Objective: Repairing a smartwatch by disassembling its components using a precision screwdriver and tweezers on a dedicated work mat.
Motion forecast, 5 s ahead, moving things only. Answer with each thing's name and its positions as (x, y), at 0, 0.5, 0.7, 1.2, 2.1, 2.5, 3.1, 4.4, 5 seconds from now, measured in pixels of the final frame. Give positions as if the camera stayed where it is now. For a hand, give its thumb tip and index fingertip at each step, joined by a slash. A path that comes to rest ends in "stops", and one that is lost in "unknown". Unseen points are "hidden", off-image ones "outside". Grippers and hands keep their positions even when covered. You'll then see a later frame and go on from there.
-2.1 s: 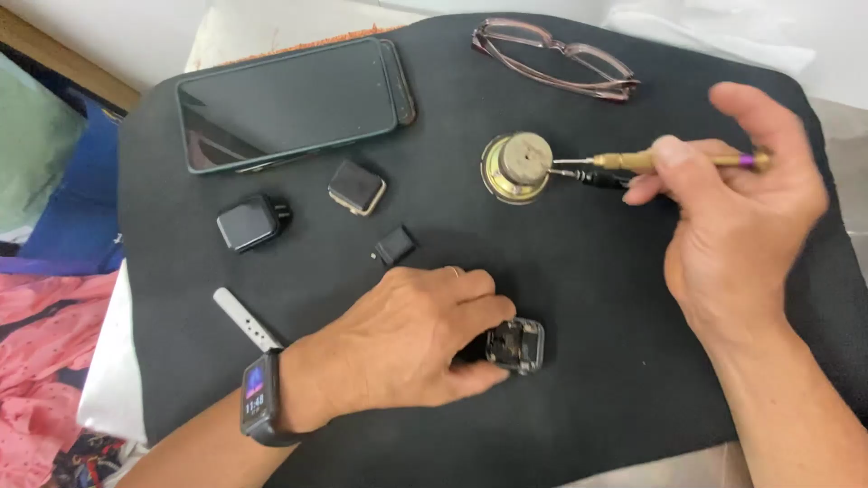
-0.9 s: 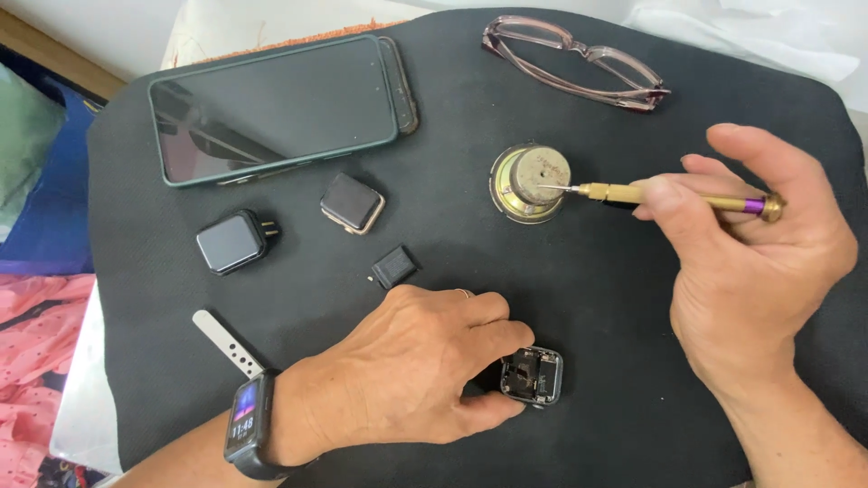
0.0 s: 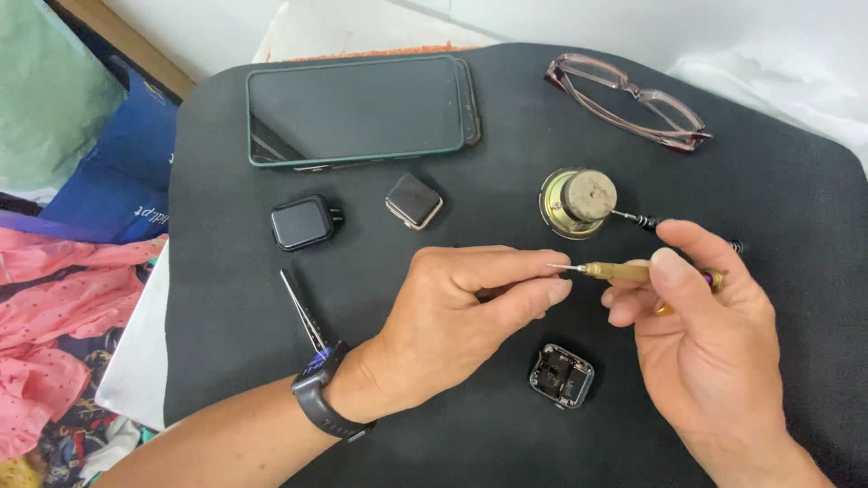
gold precision screwdriver with purple band: (640, 274) (643, 272) (643, 272) (656, 276) (685, 331) (679, 327) (678, 324) stops
left hand: (561, 291)/(569, 265) (556, 285)/(562, 261) (552, 279)/(560, 261) (543, 276)/(556, 263) (536, 286)/(548, 280) stops
right hand: (661, 260)/(660, 229) (665, 261)/(667, 227) (666, 262)/(672, 226) (677, 271)/(694, 230) (686, 309)/(757, 283) (684, 304)/(744, 280) (683, 299)/(737, 270) (682, 293)/(748, 261) (671, 297)/(734, 262)

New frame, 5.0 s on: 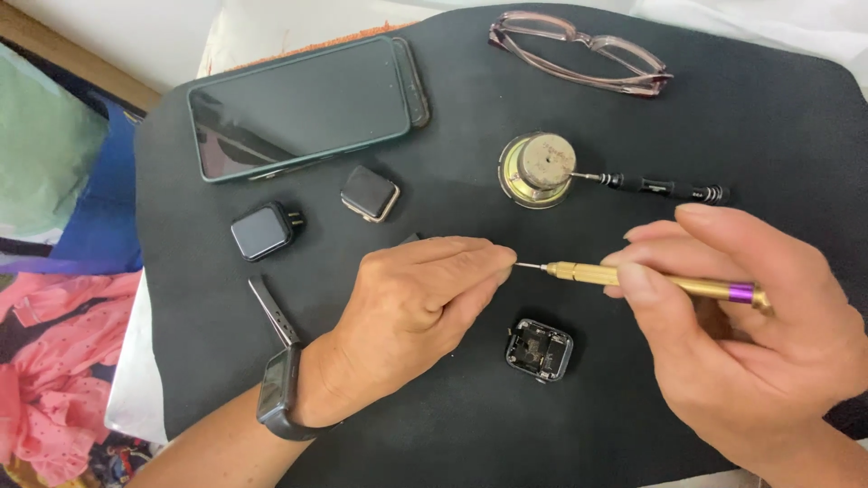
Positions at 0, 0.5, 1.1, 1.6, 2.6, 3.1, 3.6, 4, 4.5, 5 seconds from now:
gold precision screwdriver with purple band: (642, 279) (643, 282) (644, 281) (645, 283) (631, 273) (696, 275) (758, 363) (731, 337) (685, 315) (677, 318)
left hand: (497, 270)/(510, 261) (500, 270)/(511, 257) (500, 277)/(513, 259) (503, 276)/(514, 260) (500, 272)/(509, 250) (486, 355)/(511, 299) (529, 375)/(538, 342) (537, 378)/(537, 356) (534, 377)/(537, 357) (536, 377)/(542, 352)
right hand: (634, 257)/(690, 211) (629, 256)/(693, 213) (633, 250)/(687, 213) (628, 261)/(683, 213) (604, 262)/(660, 199) (656, 248)/(766, 176) (775, 342)/(834, 298) (728, 303)/(789, 264) (687, 289)/(719, 245) (675, 291)/(708, 249)

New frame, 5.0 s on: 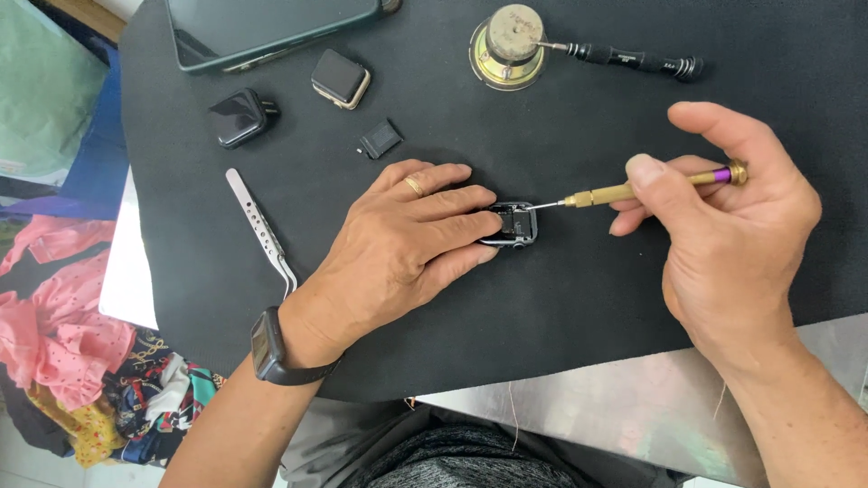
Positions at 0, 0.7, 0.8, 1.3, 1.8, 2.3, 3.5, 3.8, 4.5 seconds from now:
gold precision screwdriver with purple band: (636, 190) (624, 192) (624, 193) (632, 198) (632, 198) (629, 225) (624, 214) stops
left hand: (493, 247)/(499, 223) (497, 248)/(499, 226) (498, 249)/(499, 227) (497, 252)/(502, 230) (489, 245)/(500, 237) (507, 264)/(495, 241) (500, 237)/(498, 243) stops
right hand: (633, 160)/(667, 115) (617, 166)/(653, 120) (616, 166)/(652, 123) (631, 171)/(665, 123) (633, 178)/(674, 122) (638, 198)/(685, 154) (625, 188)/(668, 147) stops

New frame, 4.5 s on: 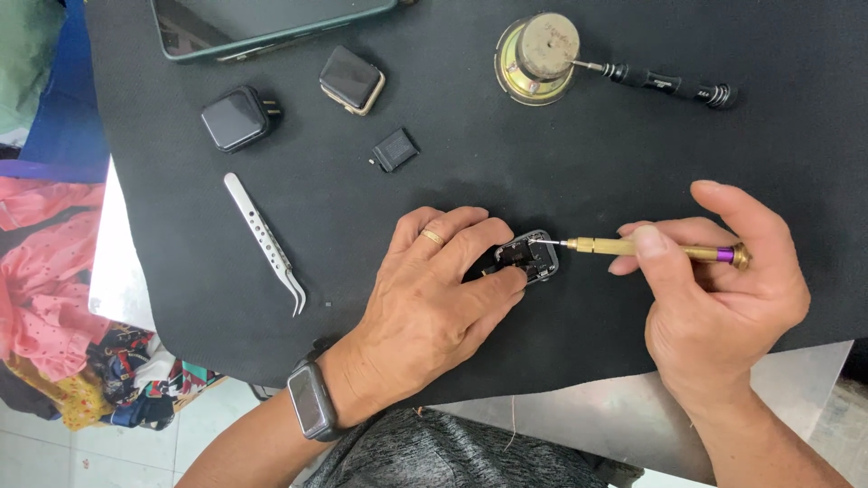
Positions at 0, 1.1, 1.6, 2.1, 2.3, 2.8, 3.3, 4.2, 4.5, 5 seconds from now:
gold precision screwdriver with purple band: (642, 248) (638, 251) (636, 253) (632, 264) (625, 274) (631, 264) (639, 249) (641, 246) (640, 250) (635, 262)
right hand: (644, 223)/(694, 189) (641, 227)/(691, 196) (640, 229)/(693, 200) (638, 240)/(688, 224) (627, 252)/(675, 237) (642, 241)/(692, 223) (646, 222)/(690, 191) (649, 218)/(692, 188) (646, 223)/(691, 196) (646, 239)/(693, 217)

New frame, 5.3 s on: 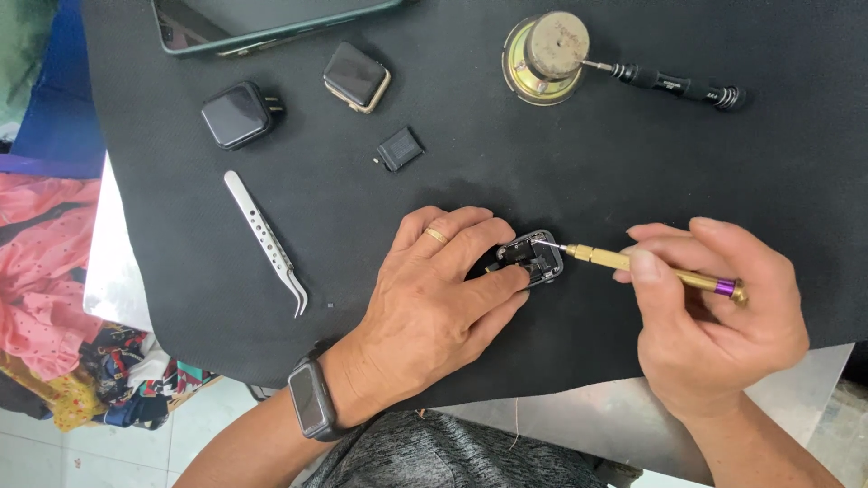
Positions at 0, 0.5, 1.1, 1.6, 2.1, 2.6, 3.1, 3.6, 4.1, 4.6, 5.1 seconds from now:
gold precision screwdriver with purple band: (639, 267) (634, 279) (630, 283) (623, 288) (616, 291) (603, 299) (606, 296) (601, 299) (588, 301) stops
right hand: (651, 240)/(695, 223) (638, 261)/(686, 244) (637, 269)/(684, 261) (627, 266)/(636, 281) (620, 274)/(619, 282) (606, 290)/(619, 298) (614, 291)/(643, 295) (597, 292)/(619, 293) (579, 297)/(600, 296) (583, 289)/(586, 301) (579, 291)/(584, 294)

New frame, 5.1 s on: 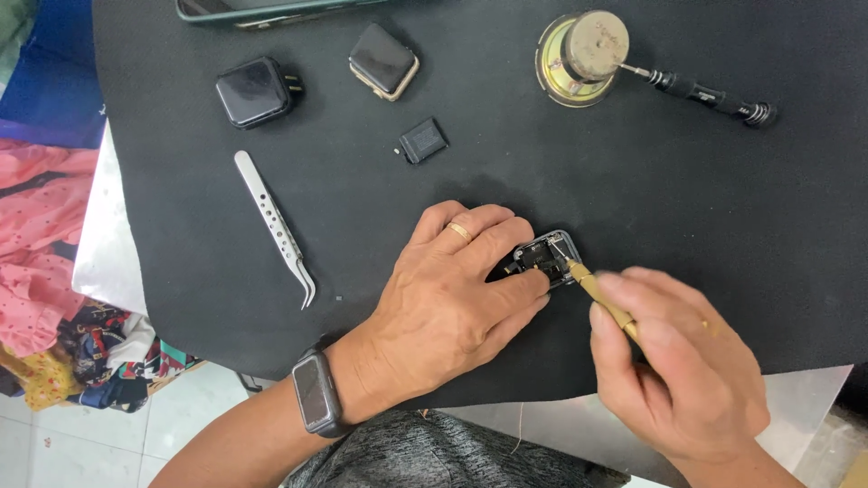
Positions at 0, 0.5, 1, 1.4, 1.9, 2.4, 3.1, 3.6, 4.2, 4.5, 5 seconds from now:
gold precision screwdriver with purple band: (612, 308) (609, 304) (614, 302) (613, 301) (615, 299) (620, 302) (613, 299) (617, 298) (629, 295) stops
right hand: (606, 299)/(612, 302) (611, 295)/(619, 328) (613, 299)/(652, 348) (612, 293)/(616, 283) (619, 294)/(618, 285) (603, 296)/(628, 280) (616, 287)/(610, 296) (623, 301)/(654, 305) (623, 283)/(620, 259) (622, 283)/(631, 260) (628, 282)/(638, 281)

